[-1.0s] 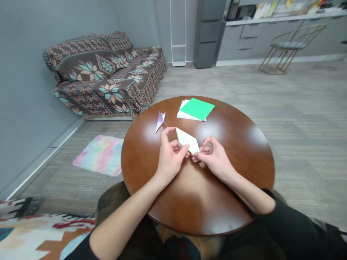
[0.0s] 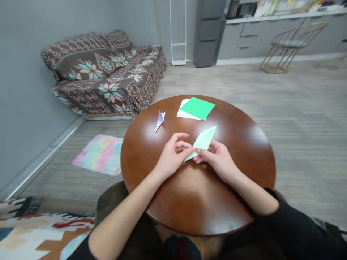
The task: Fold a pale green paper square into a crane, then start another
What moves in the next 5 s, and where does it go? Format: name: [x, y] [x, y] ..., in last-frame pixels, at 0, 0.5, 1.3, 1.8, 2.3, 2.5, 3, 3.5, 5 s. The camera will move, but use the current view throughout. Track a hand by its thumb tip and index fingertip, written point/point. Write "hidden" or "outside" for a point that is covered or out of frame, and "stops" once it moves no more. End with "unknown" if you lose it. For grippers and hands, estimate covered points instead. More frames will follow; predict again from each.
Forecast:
pale green folded paper: [203, 142] [196, 151] [191, 159] [193, 161] [196, 164] [196, 162] [195, 160] [188, 152] [193, 150]
left hand: [195, 150]/[189, 139] [190, 148]/[190, 147] [188, 144]/[187, 149] [192, 146]/[188, 150] [193, 148]/[190, 154] [192, 146]/[188, 153] [196, 151]/[194, 153] [185, 143]/[184, 145] [196, 153]/[194, 152]
right hand: [193, 151]/[195, 149] [200, 147]/[199, 149] [191, 156]/[194, 163] [192, 156]/[194, 162] [198, 157]/[197, 159] [197, 156]/[196, 158] [198, 155]/[196, 157] [199, 153]/[199, 156] [201, 148]/[206, 151]

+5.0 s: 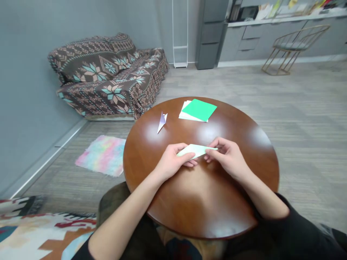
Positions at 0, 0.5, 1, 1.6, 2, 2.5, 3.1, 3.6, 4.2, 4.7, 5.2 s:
pale green folded paper: [195, 151] [196, 155] [197, 155] [197, 158] [196, 154] [195, 154] [194, 162] [194, 164] stops
left hand: [198, 154]/[196, 154] [199, 154]/[197, 154] [198, 152]/[196, 151] [200, 155]/[201, 148] [194, 150]/[196, 149] [197, 151]/[193, 147] [202, 152]/[204, 157] [203, 152]/[205, 158] [203, 150]/[204, 158] [206, 153]/[206, 159] [204, 153]/[203, 158]
right hand: [204, 149]/[209, 153] [202, 154]/[200, 157] [202, 155]/[204, 155] [199, 155]/[203, 157] [204, 151]/[199, 152] [202, 155]/[199, 154] [198, 150]/[202, 145] [202, 145]/[203, 152] [196, 151]/[201, 154] [200, 147]/[203, 153] [203, 143]/[203, 150]

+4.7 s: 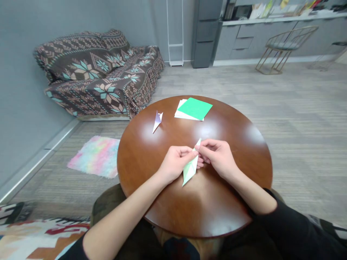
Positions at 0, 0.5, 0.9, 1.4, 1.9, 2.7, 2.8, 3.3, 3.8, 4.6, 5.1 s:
pale green folded paper: [191, 165] [190, 165] [190, 168] [191, 170] [191, 167] [192, 174] [193, 174] [191, 173] [191, 171] [190, 173] [192, 169]
left hand: [201, 152]/[202, 158] [200, 153]/[199, 157] [199, 153]/[201, 156] [199, 153]/[199, 157] [201, 151]/[192, 149] [197, 153]/[199, 157] [198, 154]/[198, 158] [200, 151]/[199, 156] stops
right hand: [195, 147]/[198, 153] [198, 142]/[199, 149] [196, 147]/[198, 151] [197, 146]/[199, 151] [195, 148]/[198, 149] [197, 149]/[197, 154] [196, 150]/[197, 154] [197, 149]/[198, 153] [192, 149]/[196, 152] [194, 149]/[197, 152] [203, 136]/[204, 141]

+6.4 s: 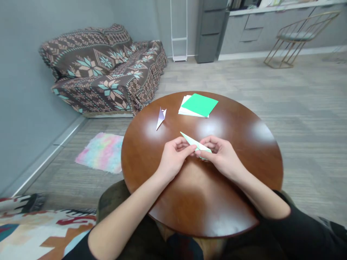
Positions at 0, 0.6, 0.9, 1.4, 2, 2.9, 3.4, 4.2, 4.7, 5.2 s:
pale green folded paper: [197, 146] [198, 149] [198, 149] [191, 160] [195, 167] [189, 163] [190, 164] [193, 161] stops
left hand: [199, 147]/[195, 146] [199, 147]/[194, 150] [199, 148]/[193, 153] [195, 146]/[195, 150] [200, 163]/[197, 165] [195, 160]/[191, 163] [197, 160]/[192, 163] [201, 154]/[198, 157] [201, 154]/[196, 158] [196, 157]/[195, 160]
right hand: [195, 153]/[199, 149] [196, 152]/[196, 157] [196, 156]/[197, 158] [205, 144]/[200, 149] [204, 162]/[203, 165] [215, 150]/[214, 152] [212, 159]/[210, 159] [198, 152]/[201, 155] stops

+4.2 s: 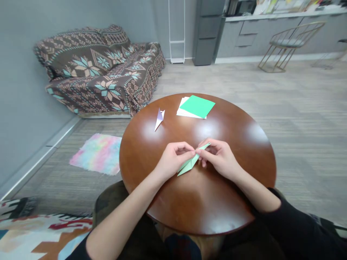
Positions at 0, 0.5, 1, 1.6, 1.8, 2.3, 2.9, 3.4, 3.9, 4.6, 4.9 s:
pale green folded paper: [191, 161] [192, 162] [193, 162] [196, 137] [190, 141] [182, 141] [175, 134] [176, 136] [173, 137] stops
left hand: [199, 153]/[196, 157] [199, 154]/[194, 158] [195, 157]/[193, 160] [188, 142]/[186, 132] [196, 145]/[170, 119] [195, 148]/[197, 144] [191, 145]/[190, 132] [194, 147]/[192, 141] [195, 148]/[196, 148] stops
right hand: [196, 152]/[199, 155] [196, 151]/[200, 155] [196, 152]/[201, 156] [207, 138]/[210, 141] [201, 142]/[202, 145] [197, 145]/[198, 149] [196, 147]/[194, 155] [195, 151]/[196, 153] [197, 150]/[198, 152] [196, 149]/[201, 150] [196, 149]/[200, 150]

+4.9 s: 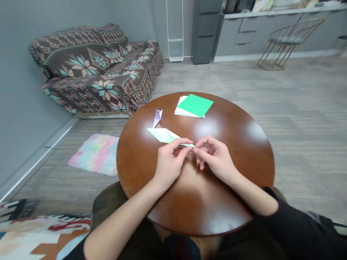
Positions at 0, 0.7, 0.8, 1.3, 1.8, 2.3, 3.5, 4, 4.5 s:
pale green folded paper: [169, 137] [169, 137] [170, 138] [185, 145] [202, 174] [194, 170] [182, 176] [184, 176] [184, 179]
left hand: [191, 148]/[193, 145] [191, 149]/[194, 147] [191, 149]/[196, 147] [177, 139]/[182, 133] [204, 155]/[198, 154] [206, 153]/[204, 155] [202, 158]/[199, 168] [200, 157]/[200, 166] [200, 161]/[202, 166]
right hand: [193, 149]/[198, 150] [193, 150]/[198, 152] [194, 148]/[198, 150] [206, 146]/[210, 149] [201, 150]/[203, 153] [200, 147]/[201, 151] [198, 159]/[198, 160] [198, 157]/[199, 159] [198, 156]/[200, 159]

